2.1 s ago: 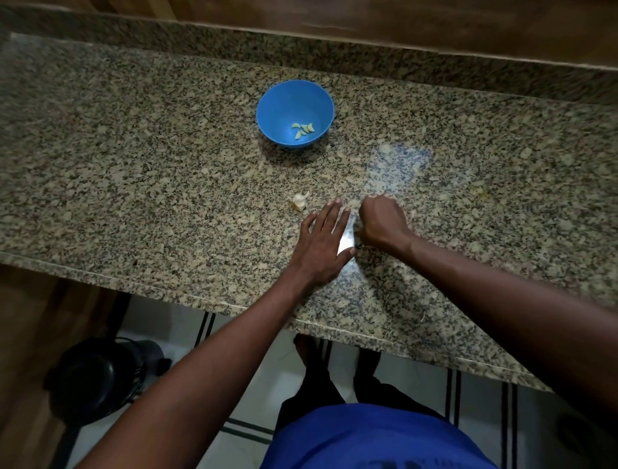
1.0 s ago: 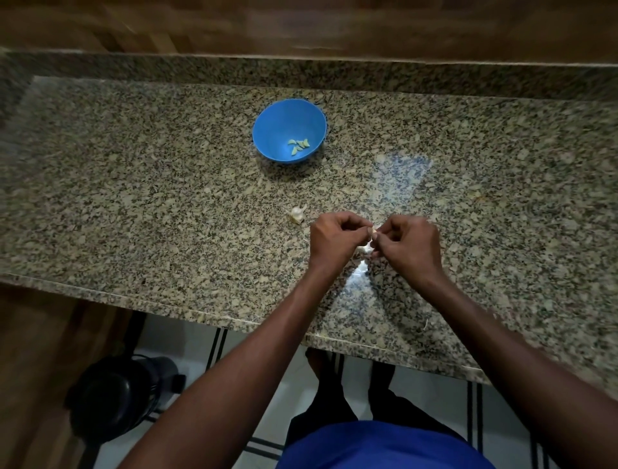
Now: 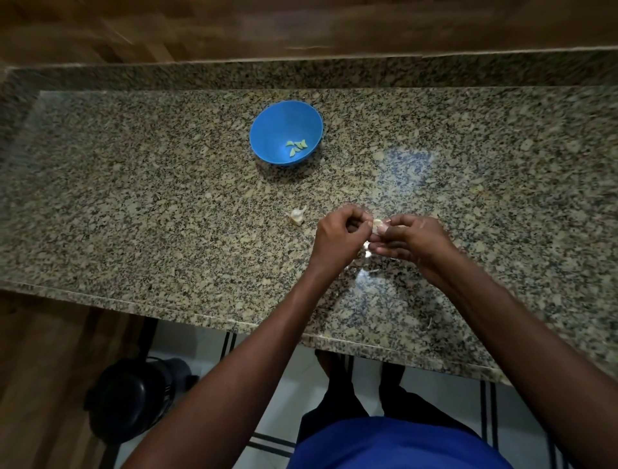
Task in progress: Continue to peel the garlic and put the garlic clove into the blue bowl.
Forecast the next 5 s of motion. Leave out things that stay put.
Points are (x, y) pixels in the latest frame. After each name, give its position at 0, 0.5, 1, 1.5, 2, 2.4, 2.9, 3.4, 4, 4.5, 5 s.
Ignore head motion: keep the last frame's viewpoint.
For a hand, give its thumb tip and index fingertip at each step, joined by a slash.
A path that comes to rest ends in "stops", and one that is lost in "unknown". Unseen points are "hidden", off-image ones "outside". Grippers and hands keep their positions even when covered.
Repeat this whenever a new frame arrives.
garlic clove: (377, 225) (377, 216) (376, 215) (375, 213) (389, 208) (387, 212) (381, 226) (381, 229) (377, 229) (374, 225) (378, 230)
left hand: (366, 222)/(366, 223) (371, 219)/(372, 219) (369, 219)/(375, 218) (366, 217)/(370, 221) (366, 224)/(366, 232) (361, 240)/(356, 237) (383, 232)/(375, 218) (380, 236)/(378, 224) (363, 233)/(367, 229) (366, 226)/(367, 222) (374, 231)/(374, 224)
right hand: (381, 232)/(382, 230) (379, 226)/(386, 220) (377, 221)/(382, 213) (379, 220)/(379, 220) (393, 210)/(386, 210) (394, 215)/(390, 215) (387, 225)/(389, 225) (388, 230)/(390, 230) (389, 228)/(385, 230) (381, 233)/(382, 233) (381, 231)/(383, 234)

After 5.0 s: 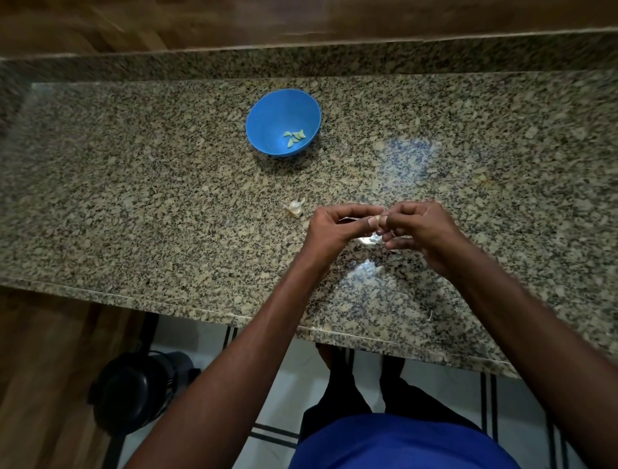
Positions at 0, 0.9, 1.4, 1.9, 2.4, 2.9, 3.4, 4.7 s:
garlic clove: (378, 221) (379, 221) (382, 225) (382, 227) (383, 234) (381, 235) (383, 234) (378, 229)
left hand: (374, 223)/(374, 215) (372, 222)/(373, 214) (376, 224)/(377, 217) (370, 229)/(380, 222) (376, 238)/(379, 229) (367, 236)/(375, 230) (370, 232)/(373, 227) (374, 231)/(371, 224)
right hand: (381, 222)/(383, 226) (381, 225)/(383, 227) (379, 228)/(383, 229) (384, 231)/(379, 228) (385, 237)/(389, 237) (386, 233)/(387, 240) (396, 230)/(399, 243) (379, 229)/(379, 241)

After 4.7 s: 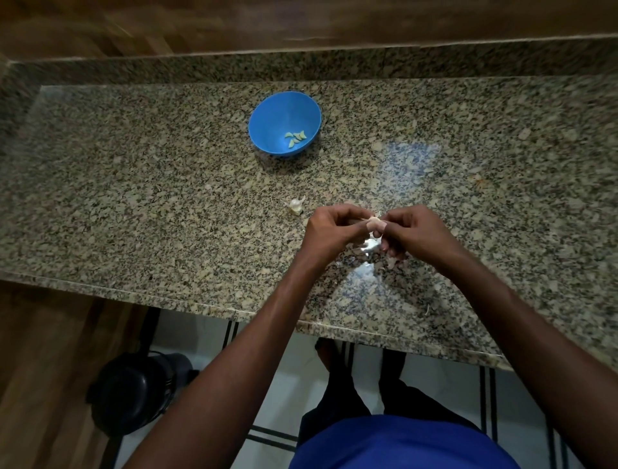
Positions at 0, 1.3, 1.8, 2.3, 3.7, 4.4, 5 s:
garlic clove: (376, 224) (380, 230) (385, 226) (386, 230) (384, 237) (389, 234) (383, 232)
left hand: (372, 225)/(369, 219) (371, 229)/(369, 230) (376, 224)/(377, 220) (375, 230)/(375, 227) (376, 241)/(377, 234) (373, 243)/(365, 240) (372, 233)/(374, 231)
right hand: (377, 224)/(377, 235) (386, 233)/(387, 247) (392, 236)/(398, 233) (393, 230)/(398, 244) (399, 230)/(390, 237) (396, 238)/(397, 237) (398, 237)/(392, 243)

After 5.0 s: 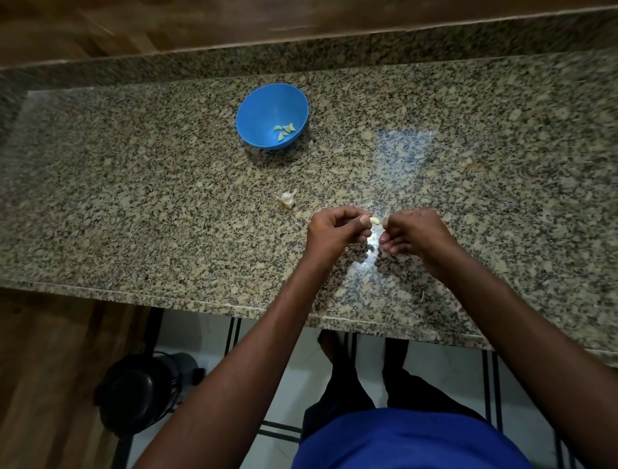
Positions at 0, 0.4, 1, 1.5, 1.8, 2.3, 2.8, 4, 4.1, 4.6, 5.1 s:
garlic clove: (375, 220) (370, 216) (373, 217) (376, 219) (369, 216) (359, 202) (349, 189) stops
garlic skin scraps: (392, 218) (390, 219) (387, 229) (388, 210) (381, 228) (381, 226) (399, 236) (425, 236) (424, 237) (418, 238) (413, 239)
left hand: (363, 222)/(365, 219) (362, 214)/(365, 220) (364, 215)/(362, 219) (371, 222)/(368, 219) (359, 218)/(362, 214) (347, 187)/(347, 182) (381, 224)/(377, 206) (376, 231)/(377, 227) (378, 226)/(382, 225) (384, 254)/(389, 257) (340, 243)/(343, 238)
right hand: (389, 225)/(384, 231) (382, 227)/(382, 224) (389, 229)/(384, 224) (381, 221)/(385, 221) (386, 226)/(386, 230) (384, 226)/(382, 224) (412, 231)/(397, 237) (431, 237)/(426, 244) (426, 235)/(426, 233) (419, 223)/(419, 228) (410, 245)/(407, 238)

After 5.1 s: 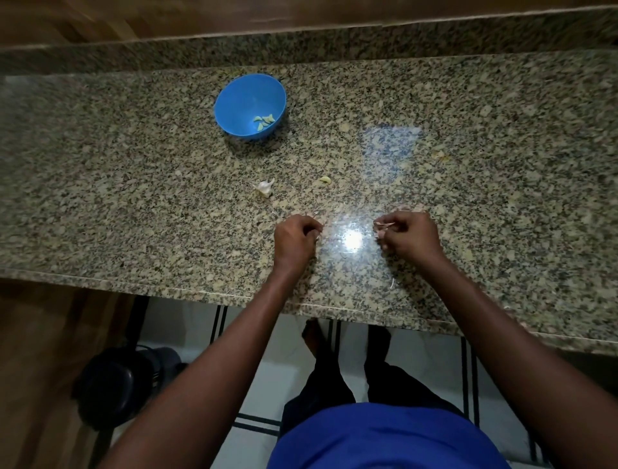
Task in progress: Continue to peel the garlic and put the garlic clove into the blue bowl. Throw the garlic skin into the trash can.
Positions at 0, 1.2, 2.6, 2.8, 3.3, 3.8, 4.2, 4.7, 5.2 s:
garlic skin scraps: (384, 227) hidden (360, 249) (353, 245) (360, 242) (345, 247) (210, 270) outside outside
garlic skin scraps: hidden hidden hidden hidden hidden hidden (187, 278) outside outside
left hand: (315, 231)/(318, 227) (327, 250)/(331, 250) (303, 227)/(302, 226) (305, 227)/(306, 223) (330, 217)/(328, 219) (292, 249)/(295, 248) (191, 277)/(188, 275) outside outside
right hand: (382, 233)/(378, 226) (398, 282)/(401, 289) (365, 245)/(365, 249) (355, 239)/(358, 243) (363, 235)/(364, 239) (349, 240)/(351, 245) (220, 271)/(224, 271) outside outside

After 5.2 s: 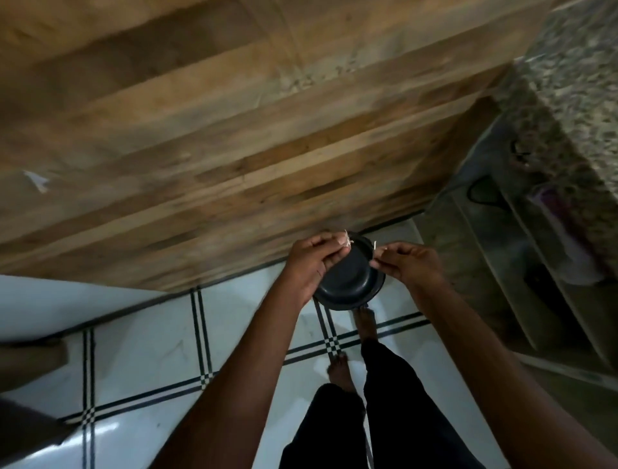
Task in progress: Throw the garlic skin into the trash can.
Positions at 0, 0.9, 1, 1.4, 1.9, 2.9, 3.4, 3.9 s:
left hand: (343, 245)/(346, 238) (338, 269)/(336, 270) (338, 267)/(335, 266) (336, 267)/(334, 265) (394, 245)/(401, 242) outside outside outside

